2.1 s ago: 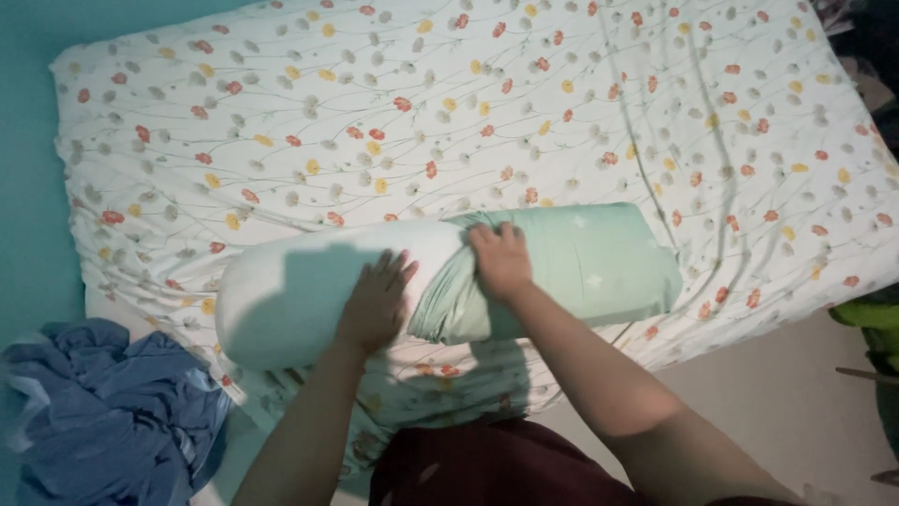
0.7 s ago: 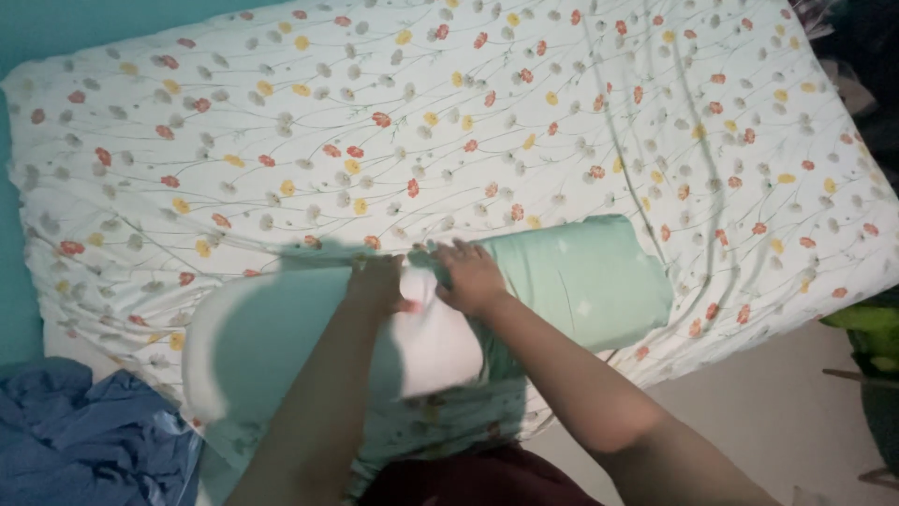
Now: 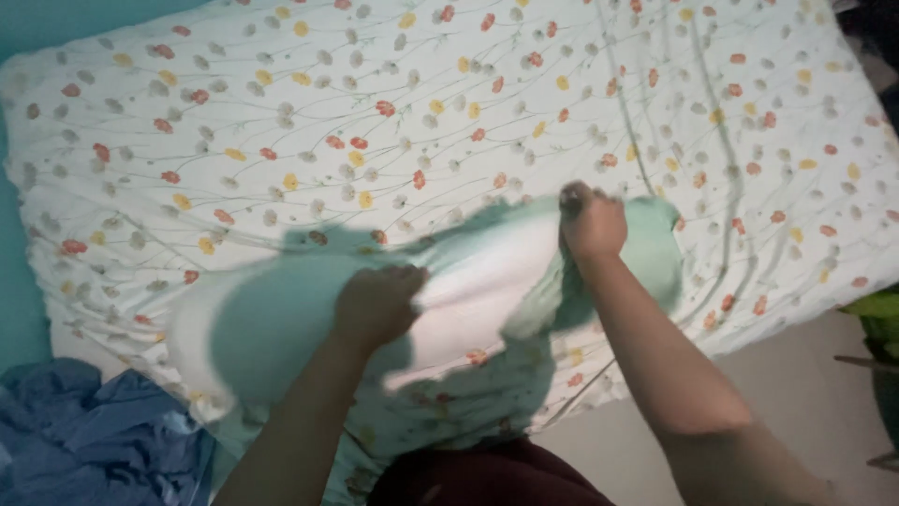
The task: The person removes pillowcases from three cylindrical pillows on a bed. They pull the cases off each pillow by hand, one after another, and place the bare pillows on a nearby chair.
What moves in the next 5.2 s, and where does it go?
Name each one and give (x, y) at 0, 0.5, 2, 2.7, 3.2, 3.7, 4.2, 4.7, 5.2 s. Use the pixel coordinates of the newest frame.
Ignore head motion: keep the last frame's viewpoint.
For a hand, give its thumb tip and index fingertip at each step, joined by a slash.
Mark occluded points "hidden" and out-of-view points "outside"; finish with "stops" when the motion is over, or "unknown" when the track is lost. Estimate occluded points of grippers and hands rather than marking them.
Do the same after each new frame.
white cylindrical bolster pillow: (428, 309) (417, 294) (414, 275) (431, 257) (422, 264) (392, 307) (430, 320) (426, 285) (409, 245)
mint green pillowcase: (611, 267) (562, 225) (589, 220) (592, 221) (597, 224) (605, 253) (597, 236) (583, 309) (539, 262)
left hand: (423, 315)/(420, 284) (454, 283)/(419, 241) (518, 295)/(521, 238) (470, 268)/(486, 255) (543, 265)/(530, 237) (526, 298)/(489, 281) (503, 275)/(480, 274) (451, 213)/(432, 223) (524, 270)/(512, 269)
right hand: (561, 214)/(558, 202) (479, 254)/(493, 232) (521, 306)/(530, 291) (641, 275)/(628, 261) (585, 272)/(584, 269) (534, 264)/(526, 240) (610, 247)/(608, 229) (624, 294)/(649, 289) (577, 282)/(548, 278)

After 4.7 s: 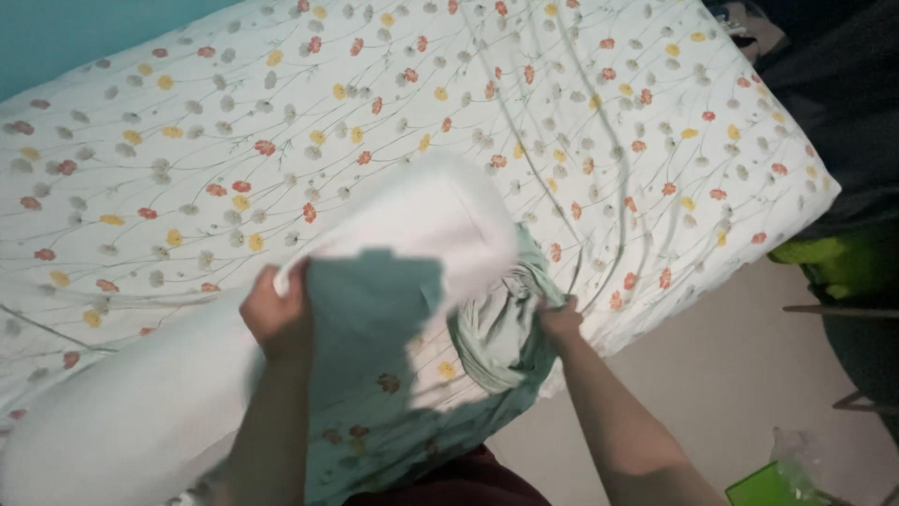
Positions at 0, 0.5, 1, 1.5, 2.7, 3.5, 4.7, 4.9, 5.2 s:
white cylindrical bolster pillow: (260, 351) (234, 315) (234, 315) (234, 315) (195, 339) (186, 390) outside outside outside
mint green pillowcase: (503, 320) (420, 292) (508, 458) outside hidden hidden hidden hidden hidden
left hand: (310, 262)/(297, 273) (403, 304)/(403, 301) (508, 490)/(509, 494) outside (253, 356)/(210, 315) (297, 387)/(297, 373) outside outside outside
right hand: (538, 300)/(563, 290) (451, 309)/(433, 306) outside/(538, 473) outside (297, 356)/(318, 328) (366, 329)/(410, 328) outside outside outside

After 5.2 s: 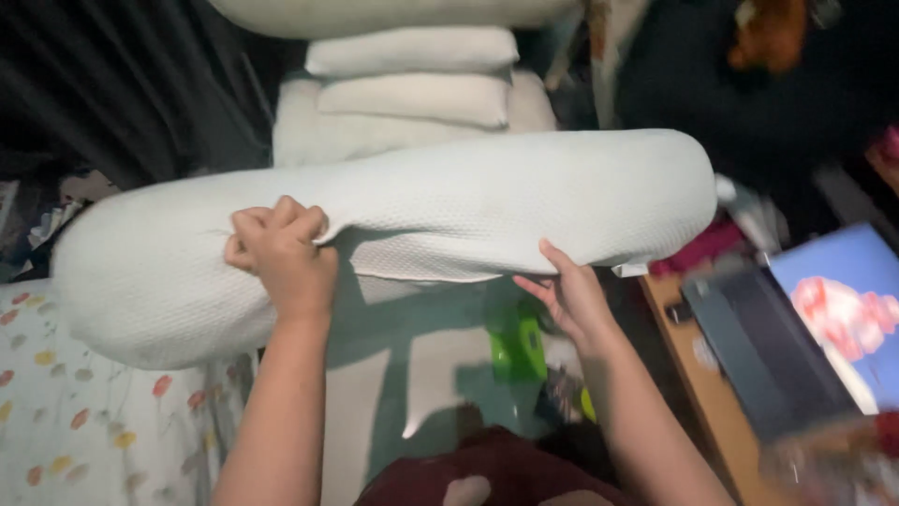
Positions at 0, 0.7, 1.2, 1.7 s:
white cylindrical bolster pillow: (393, 218) (413, 56) outside outside
left hand: (321, 247)/(325, 240) (338, 87)/(345, 86) outside (408, 63)/(386, 35)
right hand: (545, 243)/(533, 243) (538, 108)/(527, 110) (522, 31)/(522, 44) (456, 66)/(479, 45)

